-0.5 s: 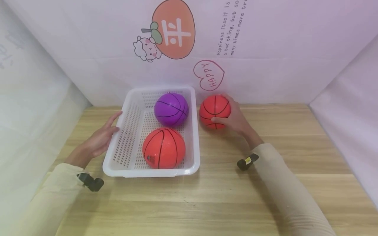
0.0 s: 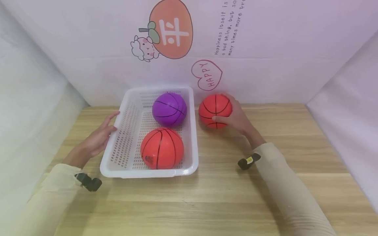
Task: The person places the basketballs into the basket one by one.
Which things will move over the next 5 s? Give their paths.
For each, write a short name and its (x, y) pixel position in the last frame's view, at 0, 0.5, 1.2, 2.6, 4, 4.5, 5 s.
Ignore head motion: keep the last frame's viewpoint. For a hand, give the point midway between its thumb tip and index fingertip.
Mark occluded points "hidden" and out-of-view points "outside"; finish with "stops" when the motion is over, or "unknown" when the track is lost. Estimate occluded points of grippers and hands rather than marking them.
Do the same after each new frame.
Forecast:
red mini basketball: (216, 111) (217, 110) (213, 101) (176, 100) (139, 110) (140, 112) (138, 115)
right hand: (220, 105) (223, 104) (219, 94) (179, 94) (138, 106) (140, 109) (137, 112)

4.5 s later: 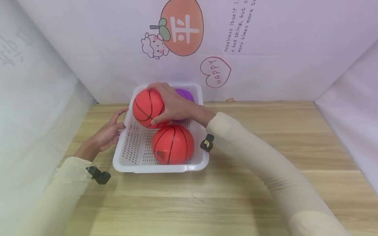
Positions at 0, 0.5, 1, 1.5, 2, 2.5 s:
red mini basketball: (151, 109) (148, 112) (145, 116) stops
right hand: (150, 106) (148, 109) (147, 111) (148, 111) (157, 104) (170, 101)

